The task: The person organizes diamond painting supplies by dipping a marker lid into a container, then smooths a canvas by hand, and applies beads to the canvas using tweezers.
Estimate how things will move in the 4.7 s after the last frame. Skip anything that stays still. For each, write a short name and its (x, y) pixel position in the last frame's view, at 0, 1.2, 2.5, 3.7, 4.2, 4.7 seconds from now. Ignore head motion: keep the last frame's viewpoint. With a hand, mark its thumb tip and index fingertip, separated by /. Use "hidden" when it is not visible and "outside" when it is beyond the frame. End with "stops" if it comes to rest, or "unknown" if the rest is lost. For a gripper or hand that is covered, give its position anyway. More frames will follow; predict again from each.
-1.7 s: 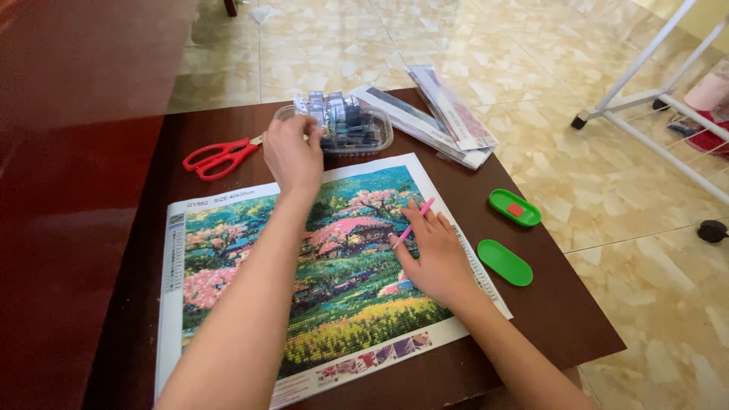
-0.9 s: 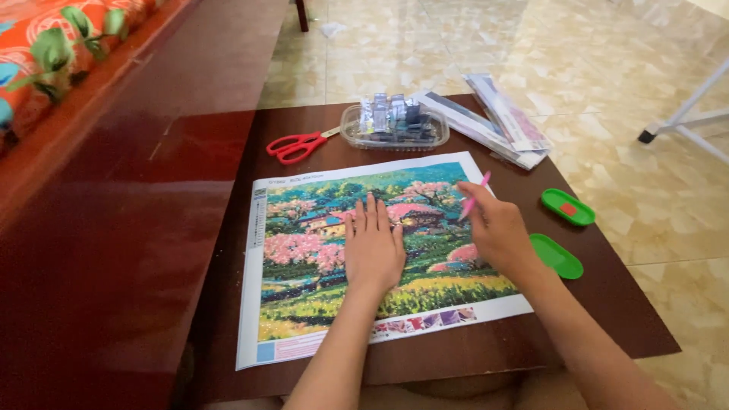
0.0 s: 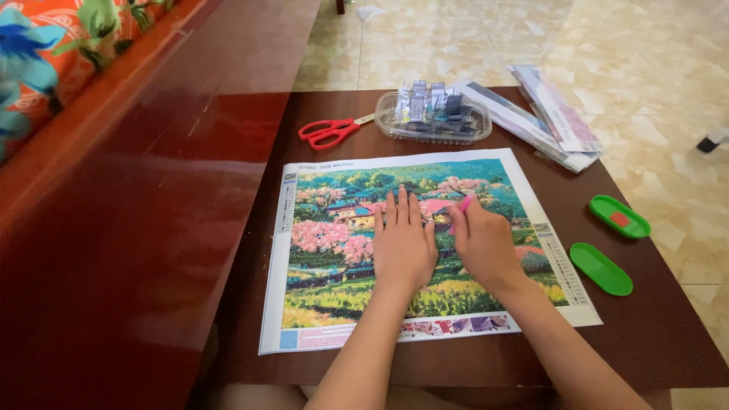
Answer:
pink diamond painting pen: (462, 207) (502, 200) (505, 164) (482, 175) stops
right hand: (450, 206)/(455, 225) (482, 200)/(495, 219) (492, 162)/(494, 177) (470, 176)/(476, 188) (471, 176)/(478, 192) (467, 172)/(465, 181)

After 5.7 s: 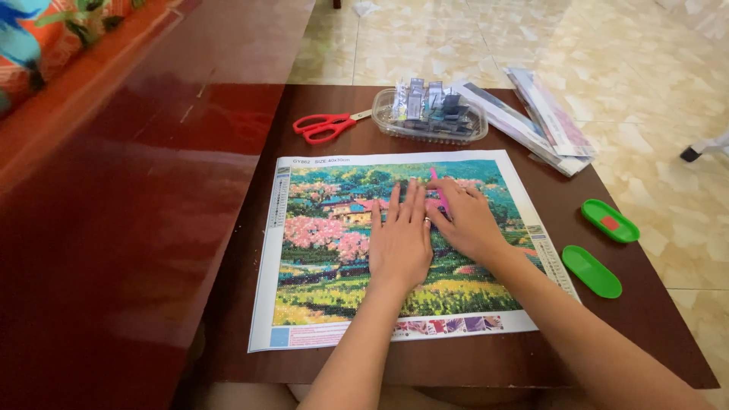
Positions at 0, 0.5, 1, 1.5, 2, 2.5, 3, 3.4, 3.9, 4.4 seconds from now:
pink diamond painting pen: (441, 194) (439, 194) (449, 194) (459, 185) (459, 188) (458, 187) (449, 171) stops
left hand: (427, 219)/(422, 188) (425, 222)/(422, 194) (429, 219)/(424, 198) (431, 220)/(425, 198) (428, 188)/(420, 173) (421, 184)/(402, 163) (427, 187)/(401, 161) (428, 187)/(401, 163) (426, 188)/(407, 164) (435, 183)/(421, 161)
right hand: (424, 205)/(424, 186) (426, 210)/(426, 191) (429, 213)/(435, 189) (433, 207)/(444, 177) (434, 206)/(447, 179) (429, 206)/(446, 176) (427, 186)/(439, 165) (430, 185)/(440, 167) stops

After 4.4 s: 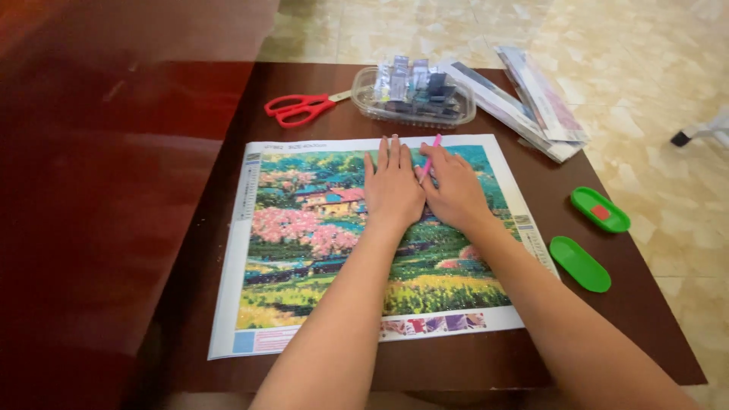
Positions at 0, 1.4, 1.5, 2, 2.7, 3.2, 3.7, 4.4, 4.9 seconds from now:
pink diamond painting pen: (429, 159) (465, 151) (465, 151) (443, 162) (441, 162) (428, 161) (405, 177) stops
left hand: (418, 172)/(404, 147) (437, 177)/(425, 153) (436, 177)/(425, 153) (431, 179)/(424, 153) (400, 174)/(373, 142) (396, 182)/(370, 157) (388, 178)/(367, 153) (346, 177)/(315, 157) (343, 174)/(314, 154)
right hand: (418, 169)/(420, 152) (448, 160)/(460, 142) (449, 160)/(460, 142) (442, 172)/(428, 153) (435, 175)/(429, 157) (415, 178)/(415, 156) (394, 192)/(392, 168) (397, 194)/(391, 172) (399, 196)/(392, 172)

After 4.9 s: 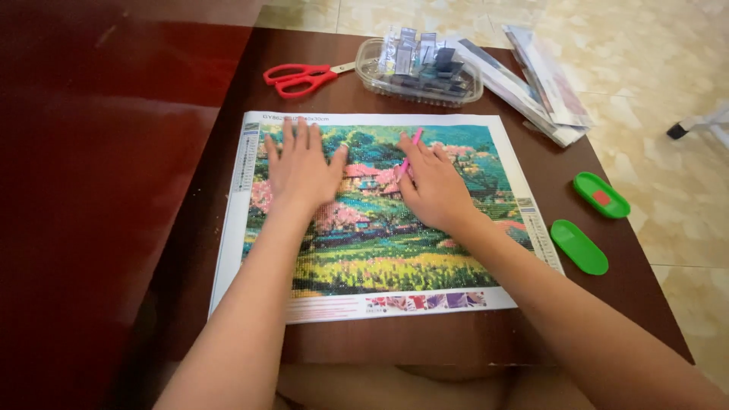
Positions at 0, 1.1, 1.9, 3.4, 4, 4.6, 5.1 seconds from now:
pink diamond painting pen: (409, 155) (410, 157) (410, 157) (458, 172) (469, 171) (484, 178) (489, 178)
left hand: (345, 147)/(315, 126) (330, 152)/(294, 125) (369, 180)/(340, 156) (402, 179)/(378, 151) (405, 189)/(388, 161) stops
right hand: (402, 173)/(395, 148) (399, 171)/(397, 147) (398, 170)/(397, 147) (416, 188)/(443, 158) (420, 189)/(453, 161) (440, 193)/(471, 167) (442, 191)/(473, 166)

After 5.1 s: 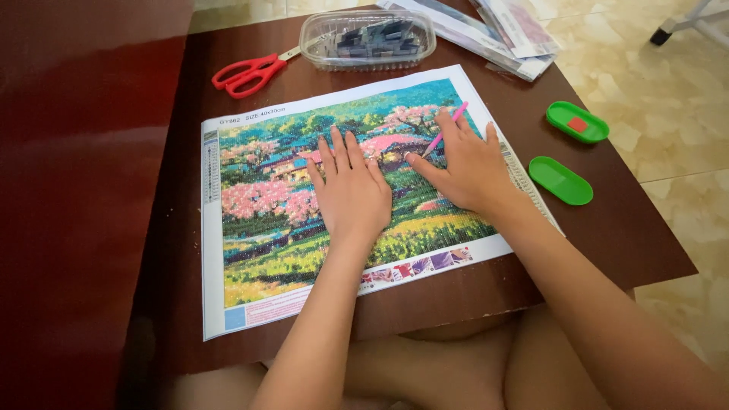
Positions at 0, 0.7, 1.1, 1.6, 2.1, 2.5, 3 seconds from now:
pink diamond painting pen: (444, 130) (424, 137) (425, 137) (425, 138) (517, 109) (505, 127) (497, 151)
left hand: (370, 160)/(350, 136) (371, 160)/(350, 136) (384, 160)/(355, 138) (384, 163)/(359, 143) (299, 190)/(296, 172) (266, 230)/(235, 203) (268, 231)/(254, 216)
right hand: (405, 155)/(434, 122) (386, 163)/(415, 130) (388, 163)/(416, 128) (391, 163)/(416, 127) (502, 134)/(495, 112) (516, 137)/(493, 117) (415, 216)/(387, 183)

